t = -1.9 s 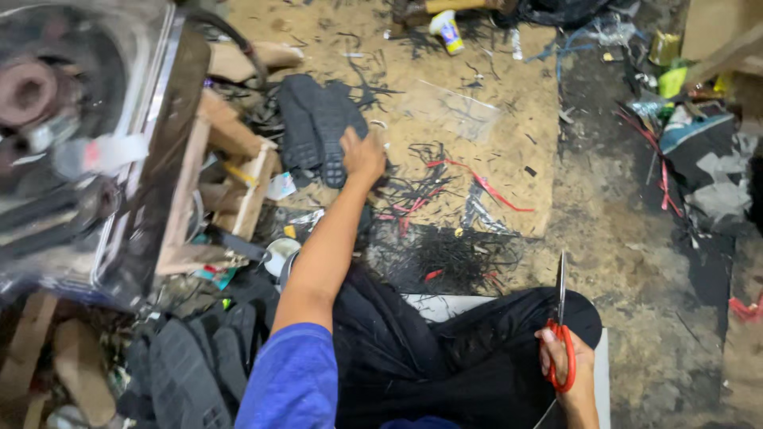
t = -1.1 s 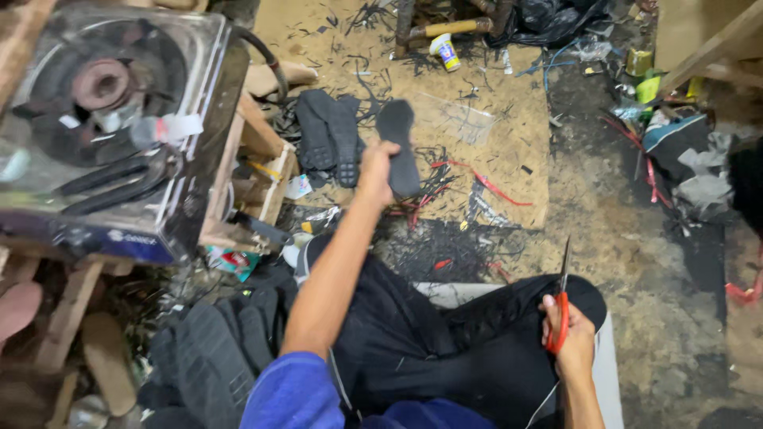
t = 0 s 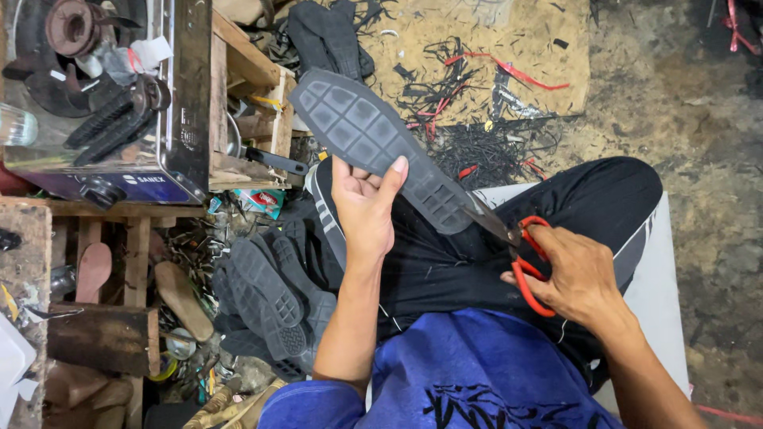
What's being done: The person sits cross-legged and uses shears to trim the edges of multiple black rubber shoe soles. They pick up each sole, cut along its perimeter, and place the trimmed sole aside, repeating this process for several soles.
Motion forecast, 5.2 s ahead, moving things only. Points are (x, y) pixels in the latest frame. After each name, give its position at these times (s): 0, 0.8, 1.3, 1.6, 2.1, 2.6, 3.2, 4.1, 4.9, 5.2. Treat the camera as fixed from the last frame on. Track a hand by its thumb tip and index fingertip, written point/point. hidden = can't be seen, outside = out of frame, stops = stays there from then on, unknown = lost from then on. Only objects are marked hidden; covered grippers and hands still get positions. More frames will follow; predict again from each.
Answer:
red-handled shears: (515, 242) (510, 230) (502, 232) (519, 227) (494, 216) (490, 209) (490, 211) (498, 210) (509, 208) (510, 214)
black rubber shoe sole: (379, 145) (376, 150) (381, 153) (379, 154) (383, 156) (405, 173) (409, 180) (432, 211) (417, 229) (416, 233)
left hand: (402, 163)/(369, 130) (400, 168)/(365, 133) (399, 166)/(366, 131) (392, 166)/(360, 132) (398, 171)/(380, 150) (412, 179)/(397, 159) (418, 181)/(406, 159) (441, 206)/(429, 162) (425, 232)/(432, 171) (424, 240)/(436, 181)
right hand: (506, 277)/(531, 235) (502, 268)/(531, 225) (497, 267)/(523, 231) (509, 255)/(535, 238) (482, 253)/(511, 211) (472, 242)/(503, 208) (470, 244)/(508, 216) (487, 240)/(516, 218) (501, 255)/(536, 210) (513, 256)/(542, 217)

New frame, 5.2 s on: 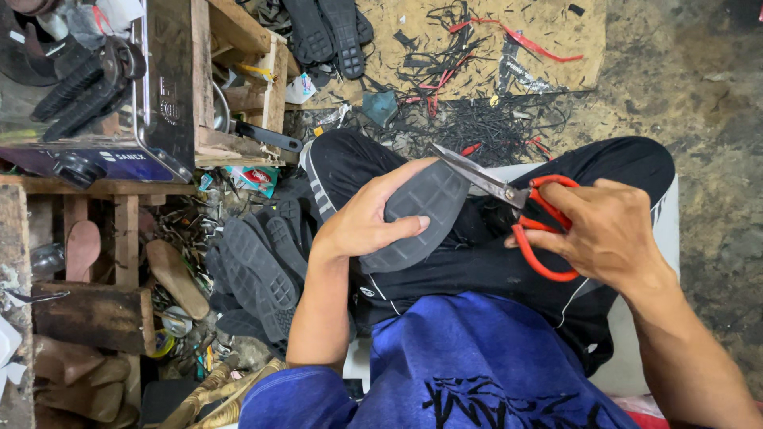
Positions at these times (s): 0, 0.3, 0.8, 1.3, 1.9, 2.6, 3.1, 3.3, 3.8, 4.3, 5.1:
red-handled shears: (516, 198) (533, 192) (531, 198) (508, 207) (492, 207) (493, 202) (492, 210) (492, 213) (496, 207) (496, 212) (498, 215)
black rubber shoe sole: (417, 217) (421, 212) (420, 183) (390, 140) (391, 171) (388, 173) (382, 151) (386, 152) (404, 156) (393, 146) (410, 157)
left hand: (425, 224)/(440, 163) (427, 219)/(443, 162) (413, 162)/(403, 141) (419, 177)/(404, 147) (425, 180)/(401, 156) (428, 182)/(408, 161) (415, 176)/(390, 147) (414, 176)/(390, 148) (435, 186)/(413, 156) (406, 172)/(399, 144) (425, 177)/(415, 150)
right hand: (517, 242)/(550, 202) (516, 230)/(548, 188) (516, 236)/(542, 196) (495, 243)/(509, 216) (474, 246)/(506, 201) (473, 241)/(508, 198) (477, 249)/(514, 222) (479, 248)/(504, 218) (481, 240)/(512, 211) (481, 242)/(509, 221) (484, 243)/(509, 227)

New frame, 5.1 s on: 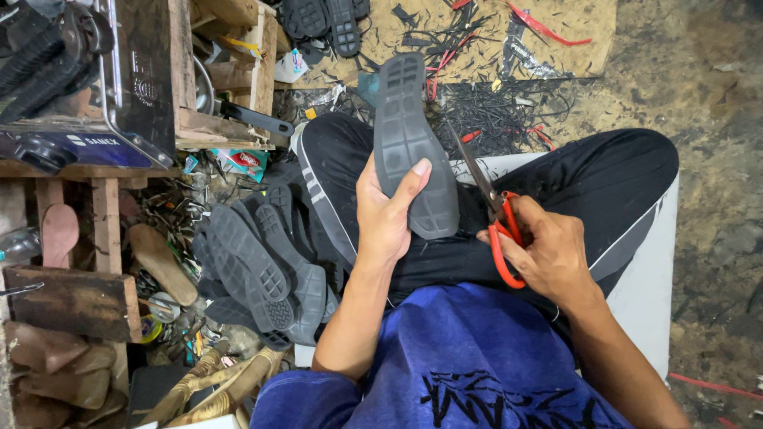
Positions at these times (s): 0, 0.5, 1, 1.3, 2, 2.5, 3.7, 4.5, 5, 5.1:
red-handled shears: (496, 205) (494, 205) (490, 208) (489, 207) (493, 210) (505, 216) (497, 217) (505, 214) (544, 182) (568, 168)
black rubber shoe sole: (409, 145) (408, 148) (411, 153) (411, 154) (408, 155) (398, 141) (399, 146) (382, 147) (285, 255) (279, 252)
left hand: (424, 167)/(414, 137) (420, 164)/(412, 137) (423, 165)/(417, 139) (423, 166)/(417, 141) (422, 166)/(406, 135) (420, 162)/(402, 129) (422, 165)/(401, 137) (395, 174)/(383, 153) (257, 260)/(215, 253) (304, 206)/(282, 185)
right hand: (482, 234)/(507, 218) (481, 236)/(500, 210) (477, 239)/(501, 216) (476, 240)/(498, 214) (481, 239)/(503, 224) (489, 247)/(517, 242) (478, 253)/(512, 223) (493, 244)/(517, 233) (524, 204)/(534, 200) (544, 186)/(556, 185)

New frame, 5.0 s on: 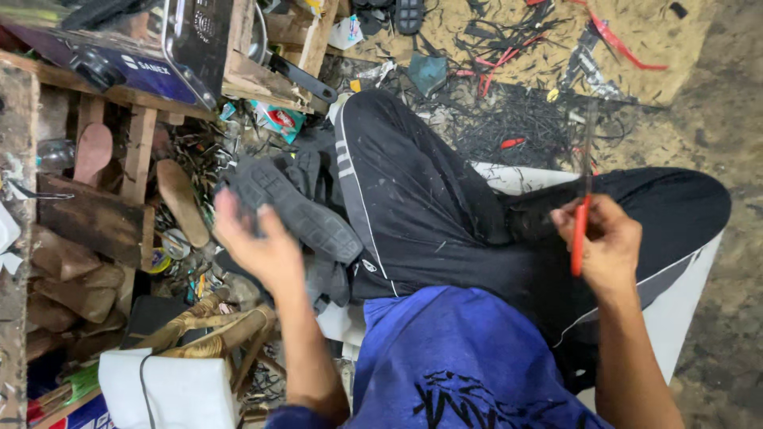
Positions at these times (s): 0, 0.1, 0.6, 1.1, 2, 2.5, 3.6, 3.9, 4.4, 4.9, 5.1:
red-handled shears: (584, 197) (615, 187) (624, 190) (618, 177) (538, 228) (535, 228) (533, 219) (530, 220) (532, 215) (529, 225) (530, 217)
black rubber shoe sole: (409, 13) (409, 13) (409, 13) outside (464, 148) (487, 146) (483, 155) (477, 153) (480, 163) (471, 164) (478, 176)
left hand: (266, 210)/(226, 194) (326, 165)/(308, 138) outside outside (440, 133)/(457, 107) (463, 149)/(445, 109) (467, 163)/(455, 125) (458, 152)/(451, 120) (470, 166)/(464, 135) (462, 164)/(459, 130) (474, 176)/(473, 142)
right hand: (557, 216)/(569, 213) (583, 202)/(596, 203) (601, 198)/(628, 204) (600, 192)/(627, 189) (514, 252)/(534, 249) (509, 263)/(553, 229) (503, 254)/(552, 233) (499, 256)/(548, 238) (500, 250)/(549, 225) (503, 258)/(541, 231) (499, 253)/(549, 226)

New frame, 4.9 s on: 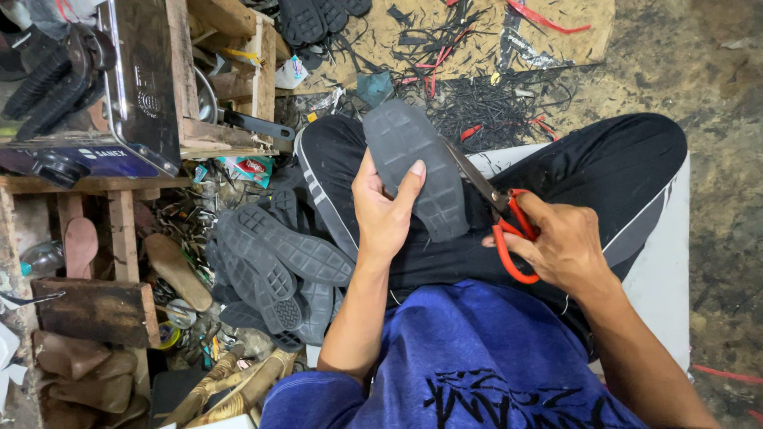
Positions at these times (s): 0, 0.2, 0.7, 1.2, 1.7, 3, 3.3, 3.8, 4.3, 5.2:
red-handled shears: (501, 204) (499, 196) (501, 190) (514, 192) (509, 181) (532, 193) (512, 198) (505, 192) (505, 200) (532, 172)
black rubber shoe sole: (417, 166) (427, 173) (438, 184) (425, 183) (437, 205) (395, 89) (410, 143) (408, 150) (405, 151) (420, 141)
left hand: (421, 166)/(409, 136) (434, 174)/(424, 144) (443, 187)/(434, 147) (424, 171)/(429, 136) (441, 196)/(445, 147) (431, 173)/(405, 113) (440, 163)/(404, 106) (443, 171)/(399, 107) (434, 175)/(399, 110) (437, 172)/(413, 124)
right hand: (485, 240)/(513, 206) (481, 237)/(518, 200) (482, 230)/(518, 197) (497, 225)/(527, 209) (493, 224)/(533, 178) (511, 220)/(530, 212) (496, 243)/(524, 204) (483, 237)/(526, 192) (489, 243)/(520, 202) (492, 213)/(504, 198)

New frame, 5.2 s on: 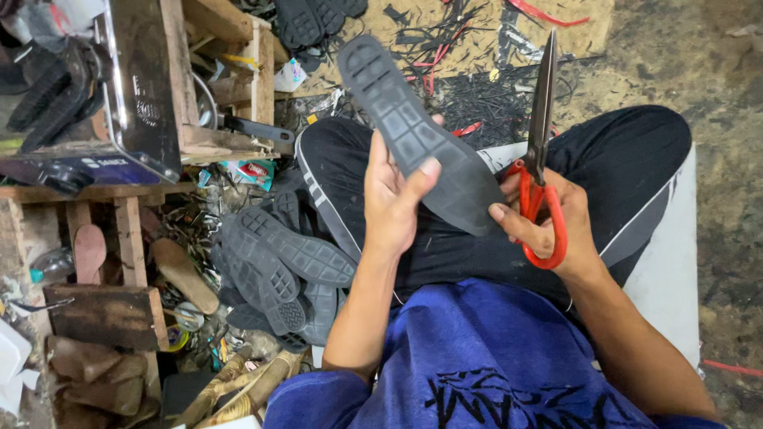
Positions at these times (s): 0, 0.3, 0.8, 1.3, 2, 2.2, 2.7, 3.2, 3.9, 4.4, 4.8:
red-handled shears: (534, 169) (543, 182) (512, 192) (493, 176) (510, 188) (506, 188) (547, 177) (492, 187) (489, 198) stops
black rubber shoe sole: (420, 141) (432, 173) (418, 167) (441, 196) (415, 212) (416, 215) (342, 62) (344, 169) (365, 154) (366, 140) (370, 141)
left hand: (437, 172)/(413, 124) (410, 153)/(405, 121) (398, 143)/(400, 130) (436, 173)/(435, 150) (425, 189)/(432, 159) (426, 200)/(433, 174) (322, 137)/(286, 106) (422, 168)/(364, 124) (407, 173)/(359, 116) (413, 180)/(388, 133) (417, 188)/(397, 142)
right hand: (494, 211)/(507, 195) (508, 224)/(518, 209) (500, 222)/(525, 212) (471, 221)/(516, 173) (511, 233)/(541, 185) (509, 230)/(540, 184) (530, 210)/(545, 196) (469, 233)/(507, 184) (468, 247)/(511, 202) (476, 253)/(511, 204) (478, 254)/(510, 204)

